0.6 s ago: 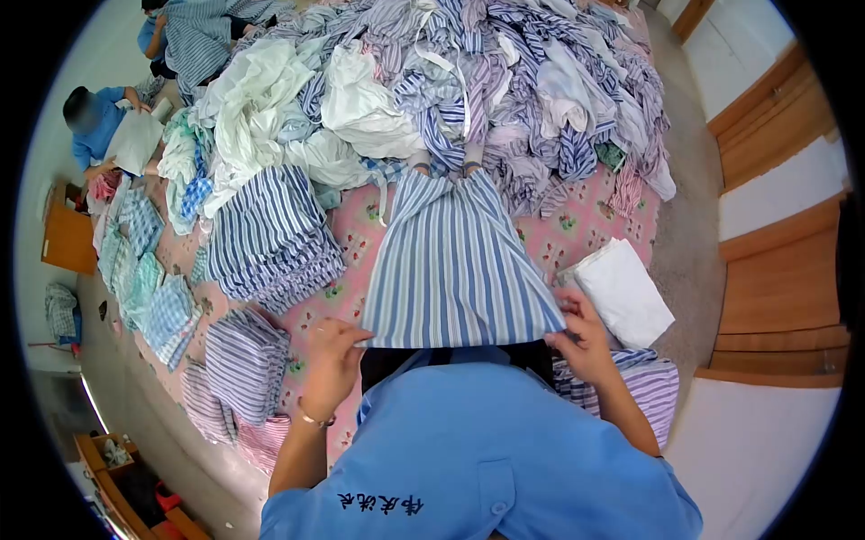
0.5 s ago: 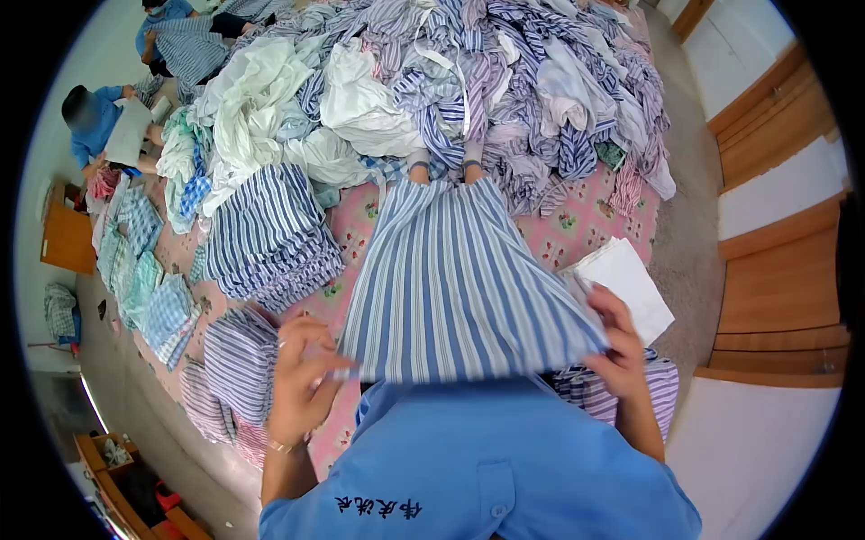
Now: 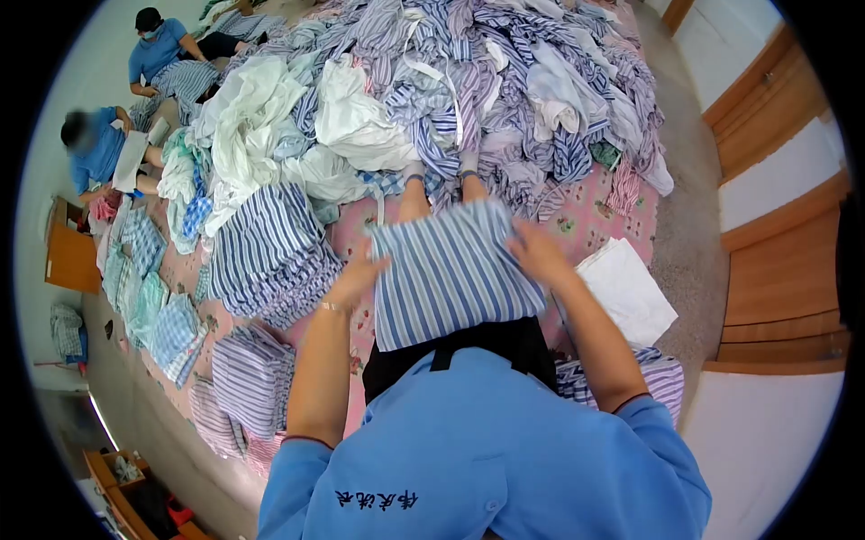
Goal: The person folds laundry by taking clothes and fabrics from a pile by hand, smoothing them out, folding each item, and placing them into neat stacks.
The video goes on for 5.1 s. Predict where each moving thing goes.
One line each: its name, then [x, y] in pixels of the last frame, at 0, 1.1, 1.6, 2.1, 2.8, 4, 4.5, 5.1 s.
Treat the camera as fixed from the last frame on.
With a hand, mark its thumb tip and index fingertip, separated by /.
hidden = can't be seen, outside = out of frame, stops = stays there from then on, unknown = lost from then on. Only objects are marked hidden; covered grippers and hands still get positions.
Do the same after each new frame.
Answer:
light blue striped garment: [453, 277] [649, 414] [659, 385] stops
navy and white striped shirt: hidden hidden hidden hidden [437, 97] [519, 157] [428, 242] [367, 94]
left hand: [383, 257]/[369, 235] [531, 273]/[537, 251] [450, 258]/[452, 241] [396, 246]/[395, 241] [397, 243]/[397, 238] [435, 173]/[437, 171] [440, 114]/[416, 116] [147, 46]/[170, 49]
right hand: [512, 242]/[519, 230] [620, 447]/[616, 436] [591, 347]/[581, 342] [487, 123]/[491, 126] [453, 111]/[460, 107] [720, 109]/[698, 92] [450, 212]/[451, 174] [634, 100]/[638, 97]

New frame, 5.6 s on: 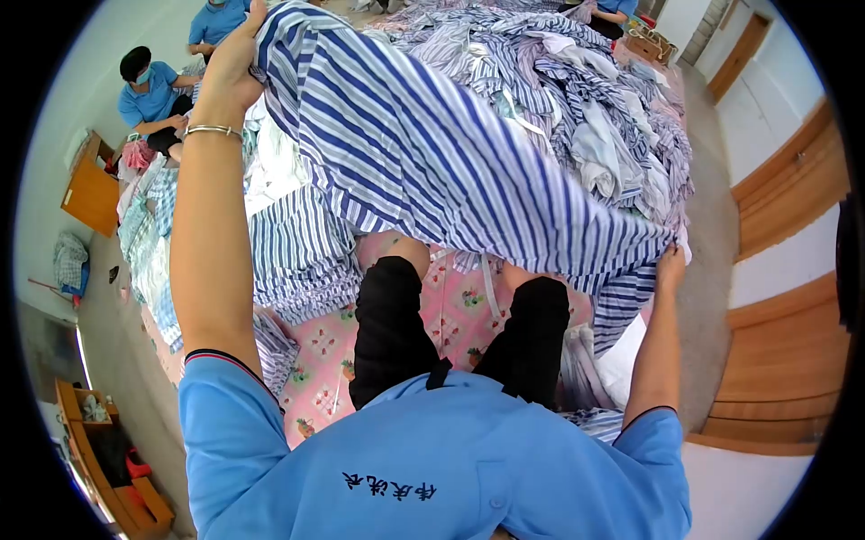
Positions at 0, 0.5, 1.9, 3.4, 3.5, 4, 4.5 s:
navy and white striped shirt: [432, 169] [506, 153] [503, 159] [432, 278] [430, 279] [421, 285] [429, 282]
left hand: [262, 7]/[286, 15] outside [376, 4]/[401, 16] [429, 349]/[435, 339] [431, 353]/[439, 344] [427, 347]/[433, 338] [379, 334]/[379, 327]
right hand: [670, 243]/[672, 246] [471, 225]/[494, 180] [651, 149]/[650, 151] [458, 349]/[458, 343] [457, 358]/[457, 357] [471, 355]/[470, 356] [457, 349]/[458, 347]

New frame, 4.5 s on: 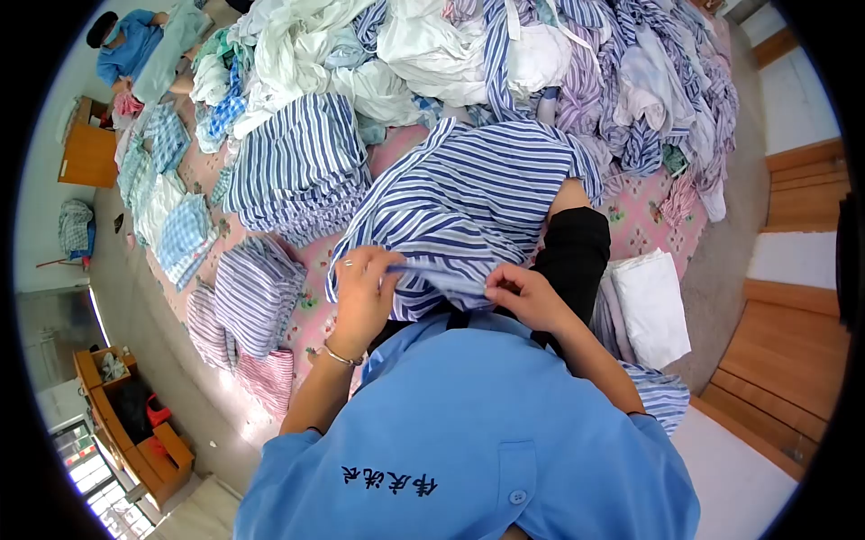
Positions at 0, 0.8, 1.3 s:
navy and white striped shirt: [459, 209] [424, 205] [477, 213]
left hand: [394, 274]/[394, 266] [477, 271]/[460, 270] [413, 200]/[384, 182]
right hand: [489, 294]/[490, 290] [474, 262]/[467, 255] [468, 271]/[464, 265]

